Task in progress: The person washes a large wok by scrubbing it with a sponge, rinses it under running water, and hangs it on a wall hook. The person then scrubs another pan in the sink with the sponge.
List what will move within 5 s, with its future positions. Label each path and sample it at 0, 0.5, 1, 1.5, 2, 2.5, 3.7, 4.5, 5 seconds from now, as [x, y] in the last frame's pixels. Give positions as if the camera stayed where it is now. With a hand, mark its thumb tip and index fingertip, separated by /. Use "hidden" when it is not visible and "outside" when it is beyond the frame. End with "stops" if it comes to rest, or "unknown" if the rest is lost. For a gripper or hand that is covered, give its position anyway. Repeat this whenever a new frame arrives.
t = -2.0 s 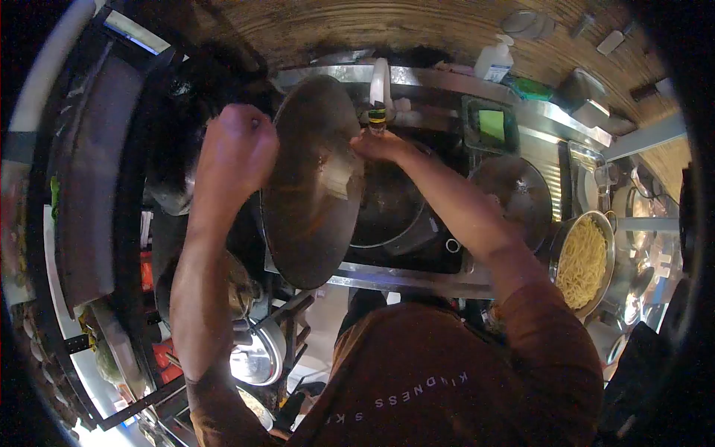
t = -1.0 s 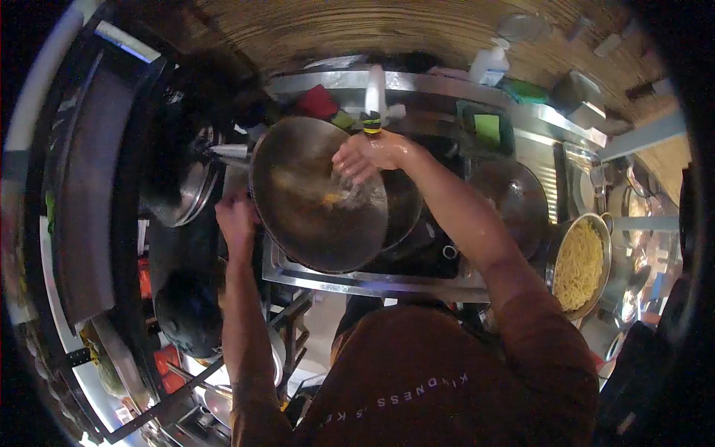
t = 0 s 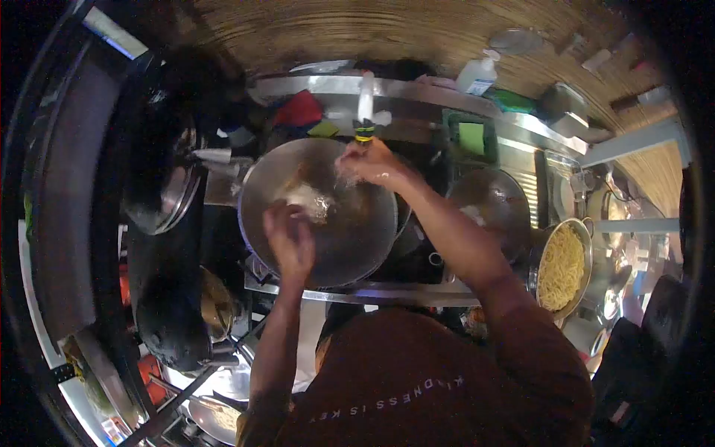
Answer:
green sponge: [471, 137] [471, 137] [471, 137] [467, 130] [476, 128] [486, 126] [472, 138] [491, 133] [471, 140]
green plastic soap tub: [470, 137] [470, 137] [470, 137] [470, 137] [470, 137] [463, 134] [471, 146] [477, 145] [485, 139]
left hand: [306, 219]/[295, 205] [380, 136]/[374, 136] [364, 144]/[368, 144] [405, 157]/[394, 161] [454, 149]/[450, 142] [465, 148]/[466, 140] [460, 134]/[458, 119] [467, 128]/[459, 121] [478, 138]/[480, 124]
right hand: [341, 165]/[344, 161] [376, 151]/[367, 155] [356, 160]/[355, 157] [459, 140]/[477, 125] [461, 157]/[459, 139] [480, 135]/[489, 121] [472, 149]/[475, 136] [485, 137]/[490, 129] [469, 147]/[475, 138]

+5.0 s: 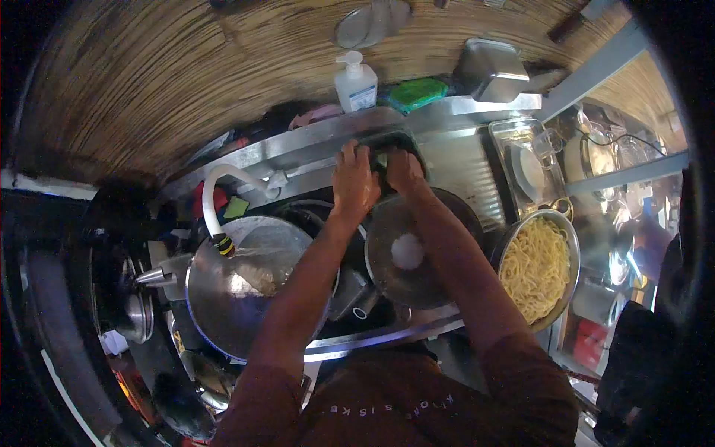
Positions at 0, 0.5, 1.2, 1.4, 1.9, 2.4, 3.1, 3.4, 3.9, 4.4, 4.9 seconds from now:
large metal wok: [257, 287] [257, 287] [257, 287] [257, 287] [260, 288] [251, 300] [224, 316] [241, 295] [254, 289] [266, 283] [264, 284]
green sponge: [382, 161] [378, 164] [389, 169] [389, 169] [389, 169] [389, 169] [389, 169] [388, 167] [386, 163] [241, 311] [255, 269]
left hand: [373, 168]/[367, 153] [258, 202]/[267, 207] [246, 261]/[241, 257] [240, 286]/[233, 279] [202, 347]/[198, 345] [180, 348]/[189, 354] [131, 348]/[145, 349] [153, 338]/[168, 349] [186, 348]/[201, 358] [203, 345]/[213, 345] [203, 341]/[215, 339]
right hand: [383, 168]/[389, 154] [385, 176]/[387, 169] [279, 233]/[285, 233] [256, 232]/[260, 226] [278, 183]/[283, 167] [268, 180]/[286, 175] [280, 183]/[290, 168] [366, 163]/[373, 154] [386, 158]/[391, 154] [247, 313]/[243, 286] [267, 273]/[258, 264]

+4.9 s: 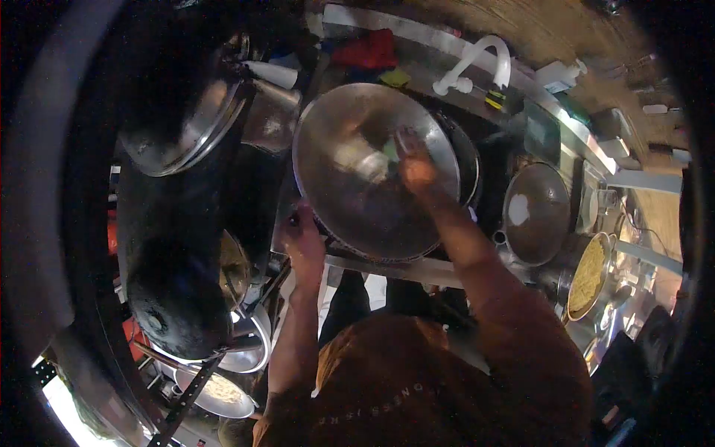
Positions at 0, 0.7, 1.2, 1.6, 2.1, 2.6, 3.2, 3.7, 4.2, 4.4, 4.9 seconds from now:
green sponge: [393, 149] [395, 179] [395, 190] [395, 199] [374, 257] [383, 243] [447, 157] [419, 109] [362, 95] [378, 95] [303, 175]
left hand: [303, 204]/[306, 209] [303, 200]/[309, 200] [302, 205]/[310, 206] [302, 200]/[307, 206] [293, 201]/[298, 195] [302, 206]/[301, 203] [316, 203]/[304, 201] [323, 207]/[310, 205] [329, 221]/[317, 220] [326, 222]/[315, 222] [310, 210]/[310, 217]
right hand: [397, 160]/[395, 146] [394, 183]/[395, 174] [367, 198]/[364, 189] [397, 208]/[398, 195] [384, 267]/[370, 246] [390, 265]/[384, 243] [442, 172]/[457, 153] [419, 130]/[424, 103] [363, 97]/[373, 86] [361, 103]/[371, 87] [317, 195]/[306, 164]

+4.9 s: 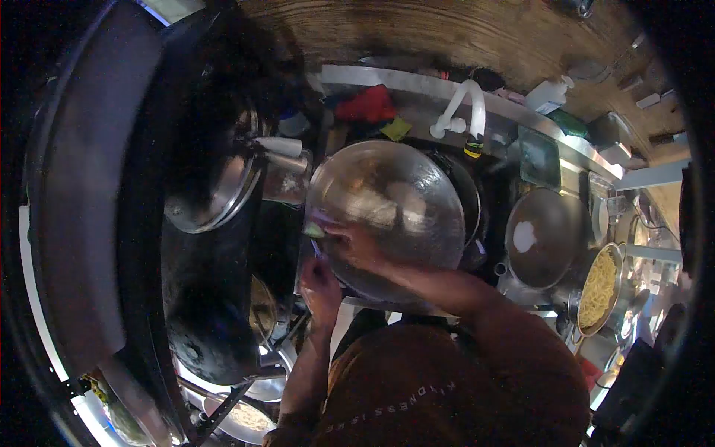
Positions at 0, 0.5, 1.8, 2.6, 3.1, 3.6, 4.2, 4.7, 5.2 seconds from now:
green sponge: [315, 230] [378, 170] [404, 250] [399, 204] [410, 190] [307, 246] [338, 255] [355, 270] [463, 199]
left hand: [323, 260]/[323, 265] [319, 247]/[322, 253] [325, 244]/[311, 243] [325, 247]/[312, 245] [315, 237]/[309, 235] [294, 249]/[317, 234] [327, 241]/[315, 240] [325, 235]/[314, 236] [324, 236]/[310, 237]
right hand: [329, 246]/[318, 221] [374, 174]/[383, 165] [404, 267]/[398, 252] [390, 231]/[390, 214] [413, 196]/[414, 180] [317, 261]/[312, 232] [337, 272]/[339, 250] [358, 288]/[360, 276] [459, 210]/[472, 195]

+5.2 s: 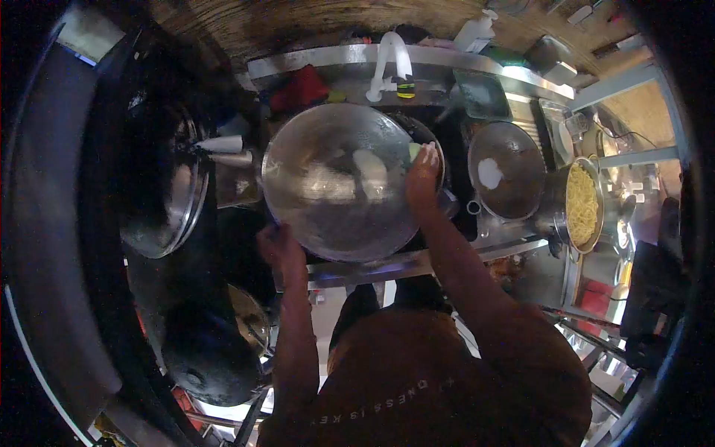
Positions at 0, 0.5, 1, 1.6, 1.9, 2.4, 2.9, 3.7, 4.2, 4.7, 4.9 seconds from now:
green sponge: [417, 152] [355, 117] [268, 171] [311, 171] [368, 232] [345, 231] [449, 107] [474, 96] [482, 100] [353, 212] [304, 202]
left hand: [286, 223]/[274, 229] [297, 241]/[284, 243] [295, 234]/[286, 241] [293, 236]/[285, 244] [295, 233]/[286, 242] [293, 236]/[284, 242] [294, 239]/[285, 241] [294, 240]/[286, 246] [293, 242]/[286, 243] [290, 238]/[286, 242] [290, 235]/[283, 239]
right hand: [416, 164]/[424, 145] [359, 126]/[358, 112] [278, 187]/[272, 164] [316, 177]/[309, 159] [385, 235]/[369, 217] [351, 245]/[342, 235] [455, 119]/[465, 111] [468, 103]/[469, 101] [472, 85]/[475, 84] [344, 217]/[345, 199] [317, 211]/[308, 194]

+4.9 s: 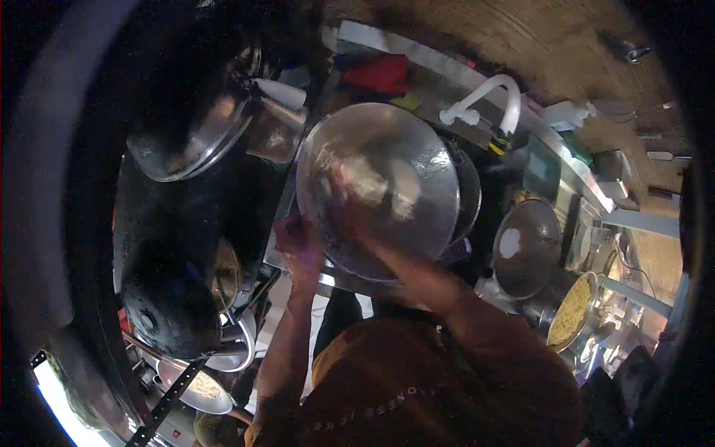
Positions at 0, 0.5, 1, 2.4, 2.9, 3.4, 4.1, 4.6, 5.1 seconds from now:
green sponge: [331, 186] [383, 173] [435, 161] [342, 263] [312, 149] [439, 152] [420, 126] [373, 179] [312, 251]
left hand: [309, 219]/[299, 219] [310, 216]/[299, 217] [308, 220]/[296, 215] [276, 213]/[303, 207] [311, 219]/[302, 217] [312, 220]/[303, 218] [308, 201]/[298, 211] [278, 214]/[299, 204] [270, 211]/[307, 203]
right hand: [340, 200]/[339, 181] [373, 237]/[376, 222] [426, 177]/[430, 152] [344, 272]/[335, 245] [308, 163]/[306, 133] [426, 168]/[439, 143] [421, 143]/[424, 121] [327, 230]/[326, 206] [324, 273]/[308, 247]

